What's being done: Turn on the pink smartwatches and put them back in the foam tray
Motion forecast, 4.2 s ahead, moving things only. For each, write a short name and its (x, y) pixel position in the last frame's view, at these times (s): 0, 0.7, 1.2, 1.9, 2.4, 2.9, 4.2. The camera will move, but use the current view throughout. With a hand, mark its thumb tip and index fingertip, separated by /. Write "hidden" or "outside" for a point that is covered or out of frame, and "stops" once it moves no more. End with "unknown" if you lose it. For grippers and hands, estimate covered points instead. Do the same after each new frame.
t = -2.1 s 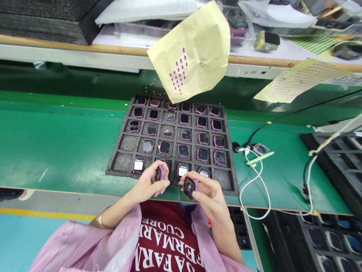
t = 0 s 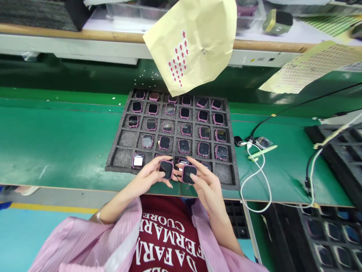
pink smartwatch: (189, 174) (188, 180) (188, 181) (190, 180) (190, 180) (189, 179) (188, 172)
left hand: (166, 173)/(172, 158) (172, 178)/(169, 168) (172, 178)/(170, 168) (170, 179)/(166, 172) (171, 179)/(168, 169) (168, 177)/(170, 167) (165, 174)/(172, 156)
right hand: (190, 173)/(189, 157) (192, 185)/(187, 169) (192, 188)/(187, 173) (190, 187)/(188, 172) (190, 187)/(188, 171) (189, 185)/(187, 170) (189, 172)/(187, 155)

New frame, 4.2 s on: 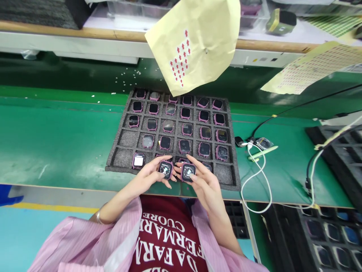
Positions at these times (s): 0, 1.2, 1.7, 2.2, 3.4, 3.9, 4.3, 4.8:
black foam tray: (175, 140) (175, 140) (174, 149) (172, 173) (175, 146) stops
pink smartwatch: (165, 170) (122, 135) (104, 145) (107, 164) (167, 138) stops
pink smartwatch: (188, 172) hidden (244, 153) (252, 177) (189, 137) (188, 139) (189, 139) (188, 143)
left hand: (166, 175)/(172, 156) (130, 142)/(126, 133) (112, 146)/(110, 138) (118, 164)/(114, 147) (173, 144)/(172, 138) (175, 142)/(173, 137) (173, 146)/(173, 139) (174, 147)/(173, 140)

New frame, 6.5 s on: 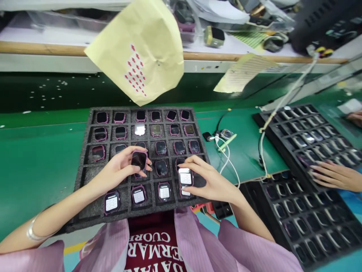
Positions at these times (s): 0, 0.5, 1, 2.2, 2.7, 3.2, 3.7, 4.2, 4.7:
pink smartwatch: (139, 160) (141, 160) (143, 160) (142, 152) (142, 154) (144, 153) (142, 151) (142, 152) (143, 146)
pink smartwatch: (186, 177) (199, 184) stops
pink smartwatch: hidden (199, 166) (198, 143) (162, 147) (164, 149) (163, 150) (162, 149) (160, 150) (163, 143)
right hand: (183, 187)/(177, 167) (195, 173)/(197, 169) (198, 148)/(190, 142) (167, 147)/(155, 136) (168, 151)/(156, 138) (166, 152)/(154, 140) (165, 152)/(155, 138) (164, 152)/(153, 137) (163, 147)/(155, 128)

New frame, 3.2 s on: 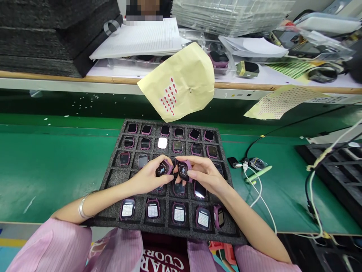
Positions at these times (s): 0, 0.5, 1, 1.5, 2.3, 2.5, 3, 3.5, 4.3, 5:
pink smartwatch: (164, 168) (163, 166) (163, 167) (164, 161) (163, 159) (160, 162) stops
pink smartwatch: (184, 170) (184, 169) (181, 169) (184, 162) (183, 159) (179, 163) (183, 167) (183, 167) (183, 171) (183, 167)
left hand: (172, 175)/(170, 168) (168, 174)/(168, 167) (173, 175)/(169, 166) (166, 170)/(171, 154) (171, 167)/(170, 154) (172, 168)/(169, 158) (170, 171)/(170, 163) (169, 171)/(169, 164) (169, 174)/(166, 167) (169, 173)/(165, 166)
right hand: (187, 173)/(176, 158) (186, 172)/(178, 157) (184, 172)/(175, 155) (183, 166)/(178, 147) (185, 163)/(181, 143) (181, 167)/(176, 150) (183, 174)/(178, 157) (183, 175)/(178, 159) (182, 179)/(177, 162) (182, 174)/(177, 159)

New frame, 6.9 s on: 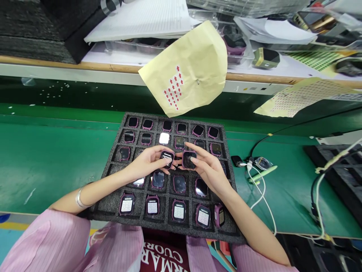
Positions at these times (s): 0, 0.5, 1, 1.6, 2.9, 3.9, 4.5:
pink smartwatch: (167, 159) (162, 160) (117, 175) hidden (118, 173) stops
pink smartwatch: (189, 159) (186, 158) (179, 163) (184, 169) (189, 166) (189, 169) (187, 170)
pink smartwatch: (139, 182) (139, 182) (139, 182) (138, 177) (163, 164) (163, 165) (163, 168)
left hand: (174, 159)/(175, 154) (166, 175)/(168, 149) (125, 188)/(126, 167) (148, 176)/(147, 176) (169, 169)/(175, 155) (170, 172)/(177, 155) (169, 174)/(177, 162)
right hand: (190, 157)/(185, 142) (191, 158)/(186, 139) (183, 162)/(178, 146) (187, 171)/(182, 155) (190, 172)/(186, 155) (189, 176)/(185, 157) (187, 176)/(184, 159)

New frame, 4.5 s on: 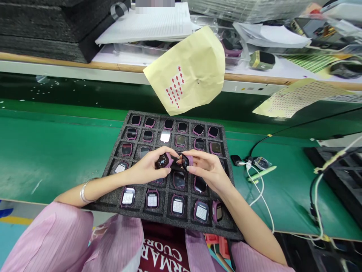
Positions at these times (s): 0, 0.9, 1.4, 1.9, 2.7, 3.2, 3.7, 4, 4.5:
pink smartwatch: (187, 162) (186, 158) (187, 157) (187, 157) (206, 178) (219, 193) (219, 193) hidden hidden
pink smartwatch: (164, 161) (169, 156) (167, 153) (167, 153) (167, 168) (165, 165) (164, 158) (166, 159) (166, 160)
pink smartwatch: (200, 184) (200, 184) (200, 184) (200, 184) (201, 185) (200, 166) (188, 156) (190, 166) (187, 167)
left hand: (169, 168)/(178, 156) (170, 165)/(176, 146) (167, 160)/(175, 145) (169, 164)/(174, 145) (172, 173)/(177, 157) (172, 172)/(176, 156) (174, 162)/(176, 153) (174, 165)/(177, 156) (173, 167)/(177, 156)
right hand: (187, 169)/(184, 153) (188, 160)/(182, 145) (188, 160)/(183, 144) (185, 167)/(183, 143) (203, 186)/(202, 183) (198, 166)/(195, 165) (194, 158)/(185, 142) (192, 173)/(185, 159) (191, 172)/(183, 156)

